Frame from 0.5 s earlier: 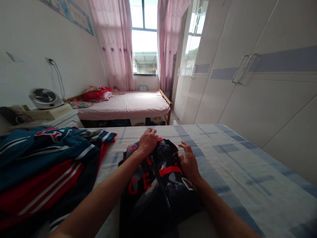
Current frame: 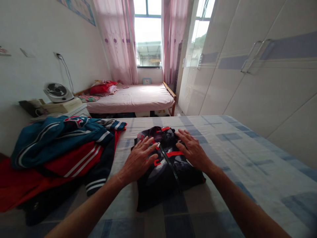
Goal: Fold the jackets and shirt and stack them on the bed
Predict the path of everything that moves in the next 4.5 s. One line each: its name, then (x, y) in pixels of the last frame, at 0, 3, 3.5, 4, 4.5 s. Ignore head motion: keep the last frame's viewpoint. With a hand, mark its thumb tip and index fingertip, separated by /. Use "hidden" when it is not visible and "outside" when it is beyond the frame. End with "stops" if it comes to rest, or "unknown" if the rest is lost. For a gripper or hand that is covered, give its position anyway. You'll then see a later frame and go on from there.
black patterned jacket with red lettering: (167, 167) (266, 158) stops
teal varsity jacket with gray sleeves: (62, 139) (62, 139) (62, 139) (62, 139) (67, 133)
left hand: (156, 155)/(157, 145) (144, 163)/(148, 159) (143, 161)/(148, 160) (103, 144)/(103, 132) (38, 117)/(46, 117)
right hand: (177, 146)/(174, 136) (275, 156)/(300, 153) (172, 157)/(170, 146) (170, 158)/(169, 152) (170, 157)/(168, 152)

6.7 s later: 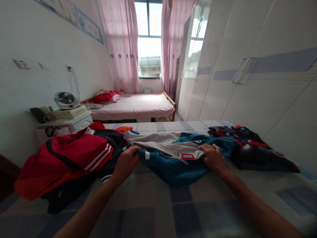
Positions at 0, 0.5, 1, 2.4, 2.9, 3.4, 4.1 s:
teal varsity jacket with gray sleeves: (173, 157) (154, 138) (171, 164) (114, 166) (205, 197) (164, 147) (160, 152)
right hand: (203, 154)/(197, 150) (248, 120)/(237, 123) unknown

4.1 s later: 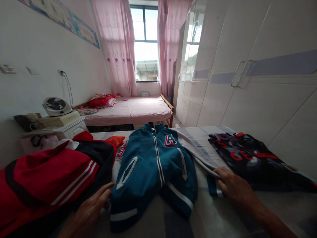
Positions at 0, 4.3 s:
teal varsity jacket with gray sleeves: (155, 169) (164, 182)
left hand: (109, 188)/(113, 186) (110, 184)/(108, 175)
right hand: (220, 177)/(213, 170) (237, 176)/(231, 174)

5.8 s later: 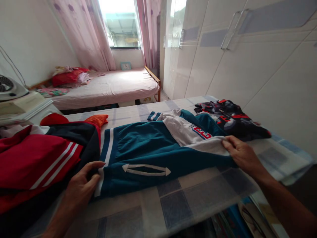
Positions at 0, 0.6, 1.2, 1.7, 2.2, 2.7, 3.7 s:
teal varsity jacket with gray sleeves: (158, 152) (160, 152) (159, 151) (162, 147) (166, 152) (165, 153) (158, 150)
left hand: (99, 174)/(102, 167) (121, 163)/(125, 157) (132, 121)/(134, 121) (160, 112)/(157, 110) (112, 149)/(117, 146) (108, 163)/(109, 154) (125, 176)/(126, 160)
right hand: (223, 143)/(220, 143) (190, 146)/(188, 147) (192, 146)/(189, 147) (194, 147)/(189, 148) (201, 151)/(196, 152) (210, 154)/(207, 152) (191, 157)/(184, 151)

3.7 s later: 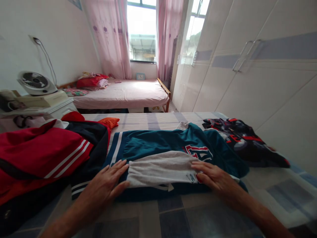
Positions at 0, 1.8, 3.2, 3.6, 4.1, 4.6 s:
teal varsity jacket with gray sleeves: (163, 161) (167, 167) (168, 166) (168, 167) (170, 164) (169, 163)
left hand: (128, 182)/(131, 166) (118, 147)/(120, 145) (125, 155)/(126, 145) (127, 156)/(127, 143) (119, 156)/(120, 148) (138, 151)/(147, 140)
right hand: (197, 173)/(190, 166) (190, 132)/(193, 133) (202, 146)/(192, 146) (207, 141)/(197, 137) (212, 138)/(205, 132) (212, 150)/(199, 142)

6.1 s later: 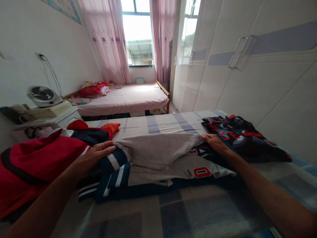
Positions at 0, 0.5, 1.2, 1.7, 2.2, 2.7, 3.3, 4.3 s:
teal varsity jacket with gray sleeves: (163, 165) (165, 165) (167, 164) (171, 167) (174, 162) (127, 175) (136, 168) (146, 166)
left hand: (118, 147)/(121, 148) (118, 159)/(118, 152) (130, 165)/(132, 150) (156, 173)/(156, 159) (172, 171)/(171, 157) (131, 231)/(132, 202) (116, 176)/(118, 172) (122, 169)/(122, 164)

